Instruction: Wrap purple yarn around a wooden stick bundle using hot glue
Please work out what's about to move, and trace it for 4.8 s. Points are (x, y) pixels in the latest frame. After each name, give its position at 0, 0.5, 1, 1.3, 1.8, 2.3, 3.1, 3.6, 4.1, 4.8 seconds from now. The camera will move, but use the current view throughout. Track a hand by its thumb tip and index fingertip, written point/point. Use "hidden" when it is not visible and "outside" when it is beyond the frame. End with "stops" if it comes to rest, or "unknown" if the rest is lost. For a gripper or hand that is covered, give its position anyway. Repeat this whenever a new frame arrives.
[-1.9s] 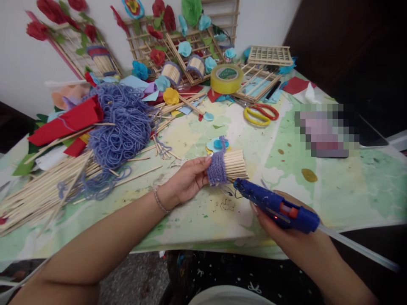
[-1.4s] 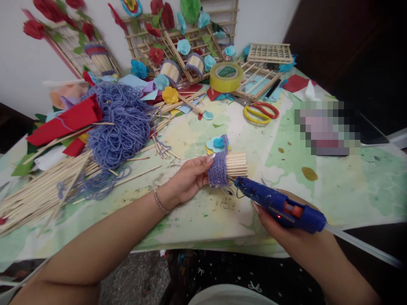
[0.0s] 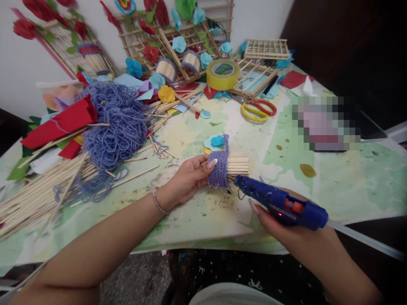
wooden stick bundle wrapped in purple yarn: (227, 168) (227, 168) (227, 167) (228, 168) (227, 168) (227, 167) (227, 166) (227, 167) (229, 169) (219, 161)
blue hot glue gun: (284, 205) (285, 205) (285, 202) (285, 201) (285, 200) (285, 200) (284, 198) (284, 197) (294, 195) (299, 151)
left hand: (218, 164)/(221, 161) (219, 165)/(220, 159) (220, 166)/(221, 160) (220, 165)/(221, 160) (218, 164)/(220, 160) (219, 164)/(221, 160) (220, 165)/(221, 160) (221, 166)/(221, 160) (222, 171)/(223, 160) (216, 167)/(221, 155)
right hand: (255, 204)/(258, 200) (256, 204)/(258, 201) (257, 204)/(261, 204) (259, 203)/(260, 205) (256, 204)/(263, 206) (256, 204)/(263, 209) (259, 206)/(259, 205) (259, 207)/(258, 207) (262, 200)/(273, 214) (279, 160)/(285, 161)

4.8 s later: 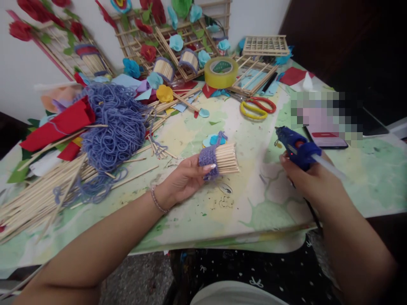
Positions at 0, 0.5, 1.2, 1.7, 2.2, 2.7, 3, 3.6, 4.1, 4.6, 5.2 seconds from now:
blue hot glue gun: (299, 149) (289, 143) (284, 145) stops
left hand: (215, 167)/(220, 154) (218, 175)/(220, 153) (217, 166)/(218, 151) (219, 169)/(212, 174) (220, 179)/(215, 155) stops
right hand: (279, 158)/(285, 159) (273, 147)/(274, 155) (241, 194)/(236, 175) (236, 173)/(229, 168) (242, 175)/(231, 173) (243, 175)/(231, 173) (243, 176)/(230, 174) (242, 178)/(231, 175) (242, 178)/(229, 176) (239, 177)/(228, 176) (236, 176)/(228, 177)

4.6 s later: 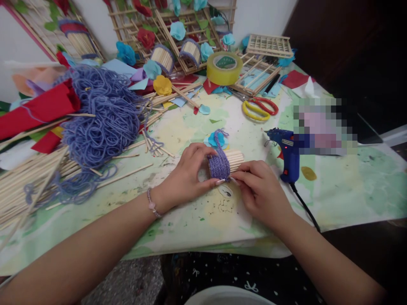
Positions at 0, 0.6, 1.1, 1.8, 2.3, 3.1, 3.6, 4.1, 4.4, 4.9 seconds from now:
right hand: (242, 180)/(229, 178) (238, 179)/(229, 180) (241, 172)/(232, 171) (244, 169)/(231, 170) (243, 171)/(232, 168) (221, 199)/(226, 169) (228, 196)/(231, 168) (226, 195)/(233, 168) (224, 191)/(229, 160) (227, 193)/(232, 166)

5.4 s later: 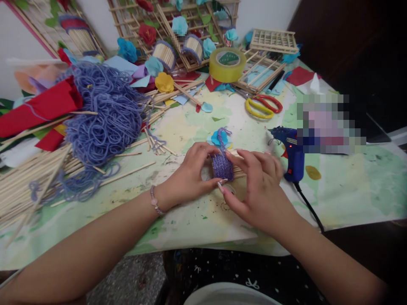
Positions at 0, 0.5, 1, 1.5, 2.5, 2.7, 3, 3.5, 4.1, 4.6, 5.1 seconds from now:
wooden stick bundle wrapped in purple yarn: (229, 165) (231, 165) (230, 165) (230, 162) (219, 188) (215, 194) (217, 194) (216, 194) (219, 196) (225, 178) (237, 184)
left hand: (222, 181)/(222, 154) (227, 180)/(222, 155) (228, 180)/(222, 155) (231, 173)/(222, 154) (220, 159)/(218, 170) (224, 167)/(225, 168) (227, 180)/(233, 177) (228, 203)/(239, 192) (231, 191)/(236, 180) (217, 157)/(222, 152) (242, 199)/(227, 183)
right hand: (224, 184)/(232, 152) (259, 199)/(266, 178) (265, 205)/(270, 190) (262, 206)/(266, 192) (270, 202)/(271, 216) (252, 199)/(255, 186) (247, 197)/(246, 195) (235, 196)/(231, 196) (299, 185)/(294, 188) (236, 217)/(237, 184) (246, 198)/(245, 199)

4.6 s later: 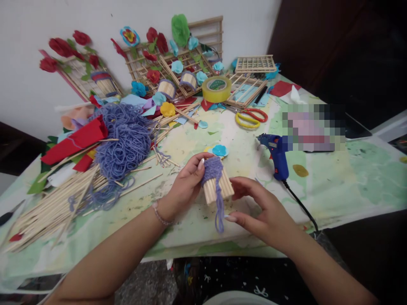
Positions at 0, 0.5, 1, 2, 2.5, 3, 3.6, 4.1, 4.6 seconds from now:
wooden stick bundle wrapped in purple yarn: (216, 180) (225, 183) (229, 176) (226, 177) (228, 179) (210, 160) (214, 164) stops
blue hot glue gun: (277, 151) (277, 151) (277, 151) (277, 151) (276, 149) (291, 202) (271, 201) (273, 205) (276, 208)
left hand: (207, 163)/(213, 159) (229, 194)/(219, 184) (216, 181)/(216, 185) (222, 186)/(211, 175) (222, 188)/(205, 181) (200, 172)/(187, 185) (203, 177)/(189, 188) stops
right hand: (227, 210)/(226, 184) (233, 194)/(232, 195) (242, 182)/(240, 181) (268, 174)/(264, 175) (259, 161)/(271, 161) (265, 214)/(260, 208) (252, 212)/(248, 203) (249, 220)/(245, 201) (252, 223)/(251, 194)

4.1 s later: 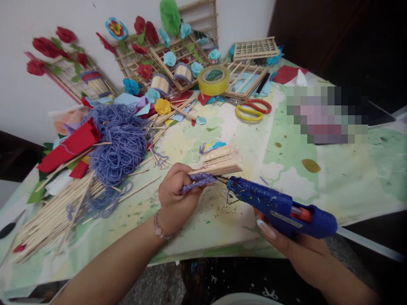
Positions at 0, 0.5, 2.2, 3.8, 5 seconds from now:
wooden stick bundle wrapped in purple yarn: (215, 166) (215, 167) (215, 170) (216, 170) (224, 173)
blue hot glue gun: (284, 211) (287, 215) (289, 220) (295, 225) (294, 143)
left hand: (202, 181)/(186, 197) (203, 181)/(187, 197) (213, 184)/(183, 193) (214, 184)/(183, 193) (222, 185)/(193, 186)
right hand: (256, 228)/(251, 205) (259, 230)/(257, 198) (257, 225)/(263, 230) (264, 225)/(274, 236) (280, 147)/(280, 142)

